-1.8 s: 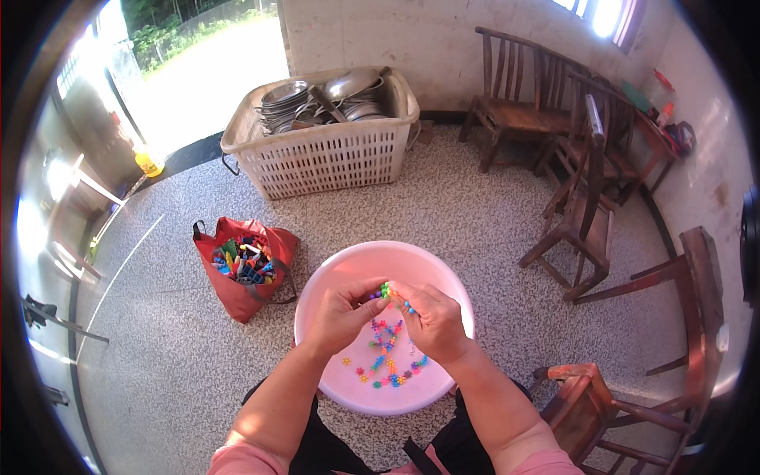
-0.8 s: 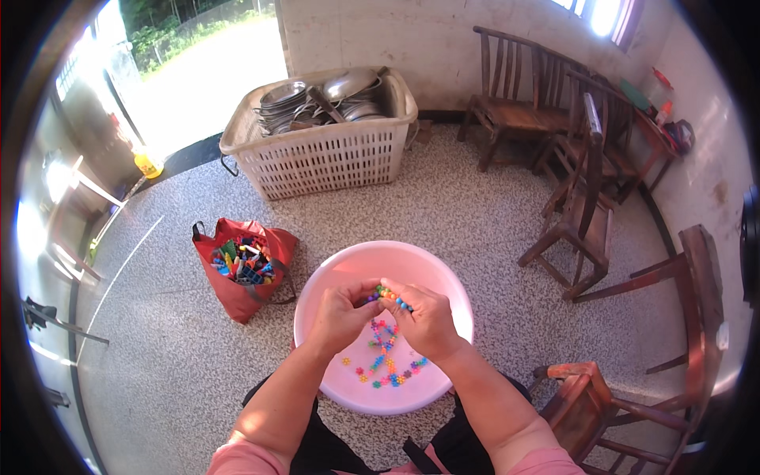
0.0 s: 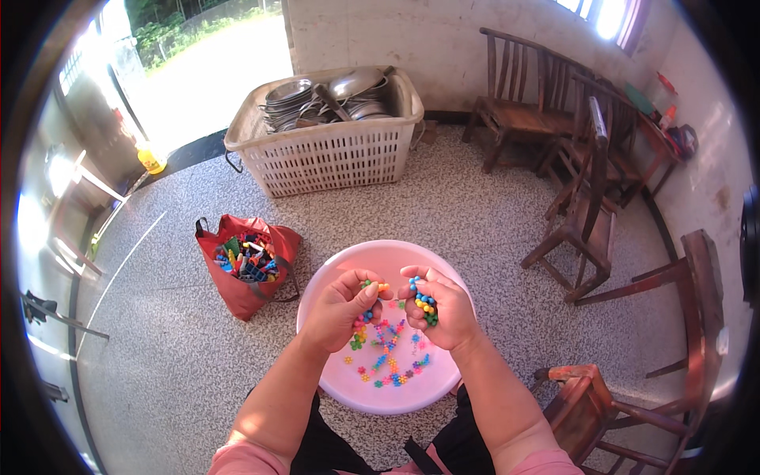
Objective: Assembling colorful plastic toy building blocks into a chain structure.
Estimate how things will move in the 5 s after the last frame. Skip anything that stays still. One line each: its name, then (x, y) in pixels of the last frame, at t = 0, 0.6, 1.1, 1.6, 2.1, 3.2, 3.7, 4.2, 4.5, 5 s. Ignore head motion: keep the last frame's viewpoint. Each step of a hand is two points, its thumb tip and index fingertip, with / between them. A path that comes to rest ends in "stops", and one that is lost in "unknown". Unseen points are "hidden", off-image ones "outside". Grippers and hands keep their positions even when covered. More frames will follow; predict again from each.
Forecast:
handful of flower-shaped plastic blocks: (424, 302) (411, 303) (406, 303) (433, 298) (424, 293) (420, 297) (421, 295) stops
left hand: (371, 283)/(377, 283) (384, 299)/(389, 284) (388, 301)/(393, 285) (374, 282)/(383, 272) (364, 276)/(373, 279) (385, 294)/(388, 290) (385, 296)/(386, 294) (383, 296)/(384, 292) (384, 297)/(385, 295) (374, 287)/(384, 279)
right hand: (421, 275)/(409, 274) (410, 292)/(401, 286) (404, 298)/(400, 280) (434, 272)/(426, 269) (429, 271)/(418, 273) (407, 290)/(400, 288) (412, 284)/(408, 288) (411, 288)/(409, 288) (404, 294)/(404, 291) (428, 271)/(414, 273)

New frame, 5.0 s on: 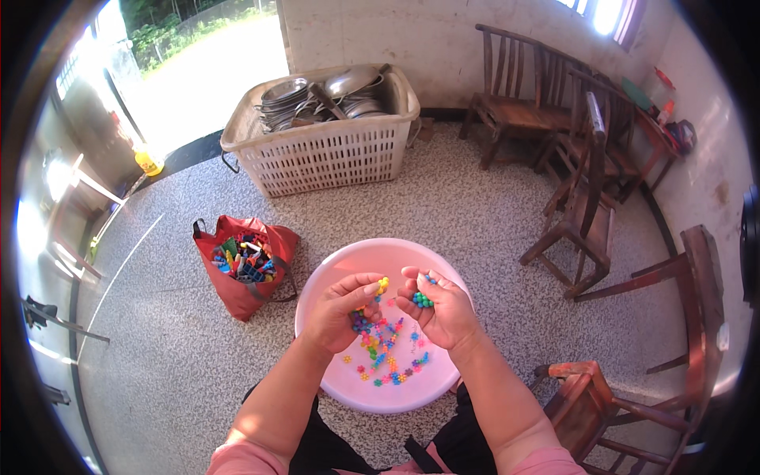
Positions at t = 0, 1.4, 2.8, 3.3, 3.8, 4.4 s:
long chain of colorful plastic blocks: (362, 313) (369, 299) (371, 301) (374, 307) (372, 310) (368, 309)
handful of flower-shaped plastic blocks: (423, 296) (403, 290) (424, 292) (404, 290) (400, 294) (388, 294)
left hand: (370, 286)/(380, 277) (393, 309)/(390, 292) (383, 301)/(387, 288) (377, 290)/(389, 292) (374, 287)/(387, 293) (368, 285)/(382, 291)
right hand: (425, 269)/(411, 271) (405, 296)/(399, 278) (425, 270)/(411, 269) (413, 293)/(404, 280) (409, 297)/(400, 283) (401, 297)/(391, 286)

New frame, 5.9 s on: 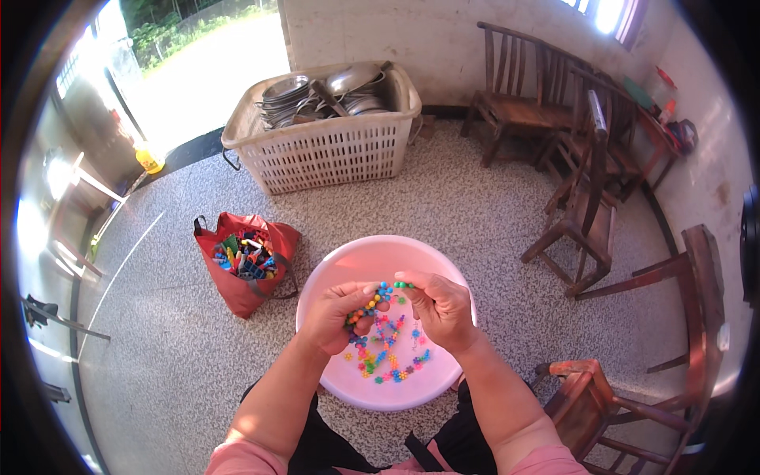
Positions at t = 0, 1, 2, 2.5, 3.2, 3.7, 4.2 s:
long chain of colorful plastic blocks: (368, 309) (376, 311) (380, 298) (380, 293) stops
left hand: (366, 286)/(380, 289) (377, 295)/(391, 300) (385, 295)/(392, 289) (383, 291)/(380, 271) (384, 295)/(382, 275) (382, 293)/(374, 268) (382, 300)/(379, 278)

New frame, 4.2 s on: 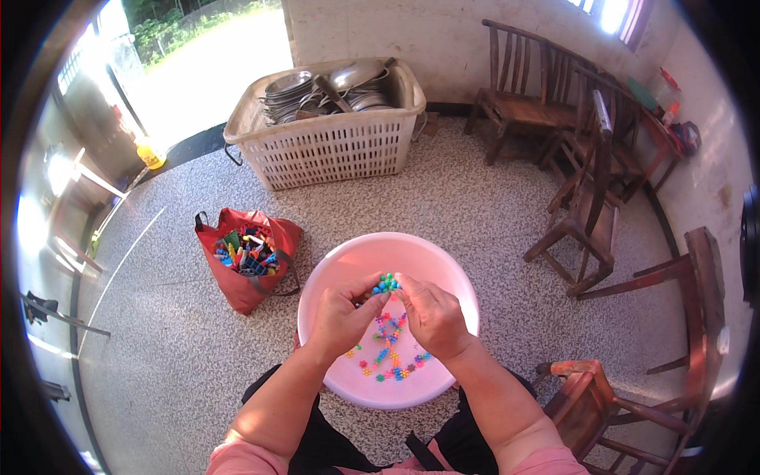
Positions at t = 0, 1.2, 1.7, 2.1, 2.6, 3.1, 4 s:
long chain of colorful plastic blocks: (380, 291) (383, 296) (383, 297) (381, 298) (326, 293) (306, 304) (355, 304)
short purple, green and blue block chain: (423, 357) (423, 357) (423, 357) (423, 357) (423, 357) (407, 364) (384, 298)
left hand: (386, 298)/(383, 276) (389, 297)/(391, 284) (392, 296)/(396, 284) (391, 297)/(393, 284) (330, 264)/(337, 249) (302, 288)/(304, 274) (351, 285)/(370, 269)
right hand: (405, 294)/(405, 278) (404, 291)/(404, 276) (401, 291)/(402, 275) (400, 290)/(398, 272) (425, 334)/(428, 333) (409, 374)/(411, 364) (422, 284)/(413, 287)

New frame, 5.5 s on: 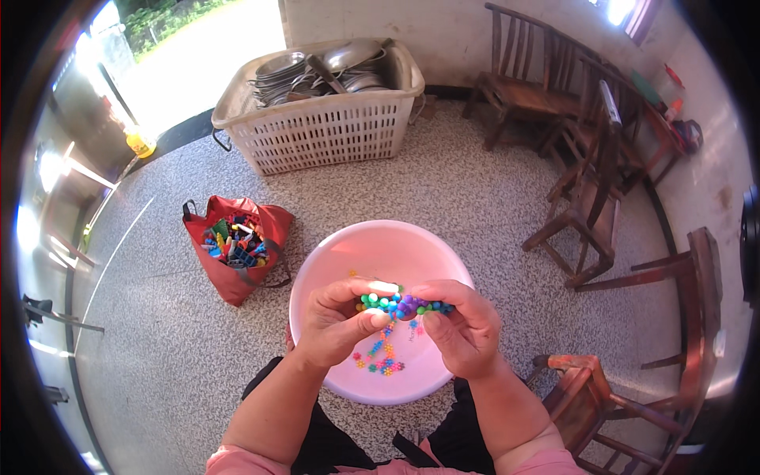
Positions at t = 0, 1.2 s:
long chain of colorful plastic blocks: (382, 305) (347, 284)
short purple, green and blue block chain: (424, 308) (362, 255)
left hand: (386, 324)/(390, 293) (332, 247)/(348, 248)
right hand: (418, 325)/(419, 297) (437, 260)/(429, 254)

